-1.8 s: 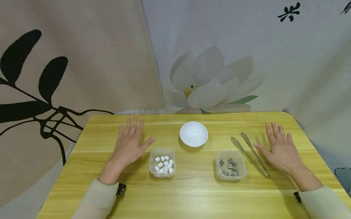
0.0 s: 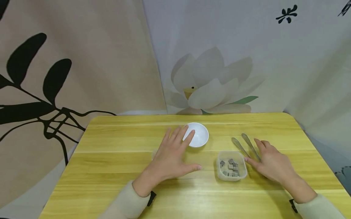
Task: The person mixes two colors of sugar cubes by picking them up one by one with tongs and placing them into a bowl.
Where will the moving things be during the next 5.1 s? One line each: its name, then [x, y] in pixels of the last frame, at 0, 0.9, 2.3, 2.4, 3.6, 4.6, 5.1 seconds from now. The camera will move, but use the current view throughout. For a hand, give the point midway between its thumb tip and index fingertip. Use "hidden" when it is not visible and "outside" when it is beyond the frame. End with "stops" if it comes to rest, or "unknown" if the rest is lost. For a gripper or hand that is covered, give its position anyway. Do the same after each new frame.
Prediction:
metal tongs: [251, 153] [251, 153] [253, 152] [254, 151] [256, 151] [264, 145] [268, 146]
left hand: [194, 148] [219, 166] [223, 168] [223, 167] [223, 164] [221, 166] [220, 167]
right hand: [246, 148] [247, 155] [250, 154] [251, 153] [253, 151] [260, 146] [263, 146]

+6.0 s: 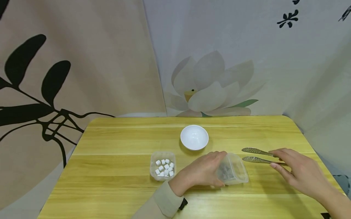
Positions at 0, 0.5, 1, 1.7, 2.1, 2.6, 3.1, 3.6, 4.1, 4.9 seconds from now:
metal tongs: [270, 158] [262, 163] [253, 168] [248, 168] [246, 169] [251, 166] [263, 163] [257, 146] [231, 133] [229, 133]
gray sugar cube: hidden hidden hidden hidden hidden hidden [238, 163] [232, 146] [210, 134] [191, 142]
right hand: [264, 159] [256, 164] [248, 169] [244, 169] [242, 170] [248, 168] [259, 165] [254, 147] [229, 135] [226, 134]

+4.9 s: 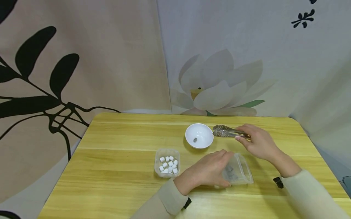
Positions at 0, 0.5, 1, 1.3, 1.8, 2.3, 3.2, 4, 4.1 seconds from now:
metal tongs: [235, 133] [251, 138] [272, 152] [275, 159] [258, 162] [250, 163] [249, 163] [266, 163] [267, 162]
right hand: [232, 134] [247, 139] [268, 153] [270, 161] [255, 164] [247, 164] [246, 164] [260, 164] [262, 164]

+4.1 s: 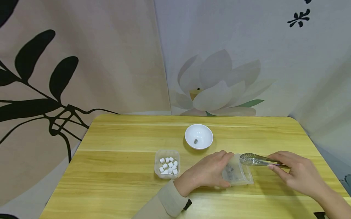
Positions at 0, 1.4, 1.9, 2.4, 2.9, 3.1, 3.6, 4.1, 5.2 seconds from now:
metal tongs: [267, 161] [242, 135] [229, 136] [237, 137] [255, 143] [263, 147] [274, 157] [269, 163] [253, 164]
gray sugar cube: [242, 160] [221, 133] [209, 135] [197, 136] stops
right hand: [262, 163] [241, 137] [228, 137] [235, 138] [252, 145] [259, 149] [270, 159] [266, 166] [250, 166]

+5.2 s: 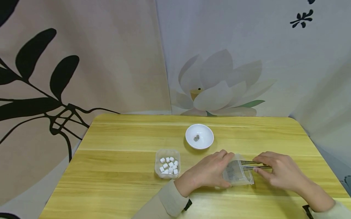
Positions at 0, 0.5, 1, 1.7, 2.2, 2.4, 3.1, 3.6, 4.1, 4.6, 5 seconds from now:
metal tongs: [253, 165] [252, 164] [250, 166] [263, 165] [271, 161] [273, 157] [253, 139] [235, 135] [236, 137] [256, 144] [271, 154]
gray sugar cube: hidden hidden hidden hidden [246, 160] [247, 155] [230, 137] [213, 134] [198, 140] stops
right hand: [250, 166] [249, 166] [247, 167] [256, 166] [268, 164] [268, 158] [250, 140] [232, 136] [234, 138] [252, 145] [267, 156]

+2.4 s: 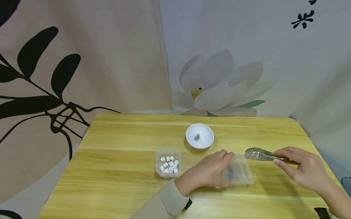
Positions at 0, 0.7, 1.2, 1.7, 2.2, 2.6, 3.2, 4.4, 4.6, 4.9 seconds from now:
metal tongs: [273, 157] [254, 138] [235, 135] [236, 137] [256, 144] [271, 154] [271, 163] [256, 169] stops
gray sugar cube: [247, 155] [230, 137] [214, 134] [198, 140] stops
right hand: [268, 158] [250, 140] [232, 136] [234, 138] [252, 145] [267, 156] [267, 165] [252, 170] stops

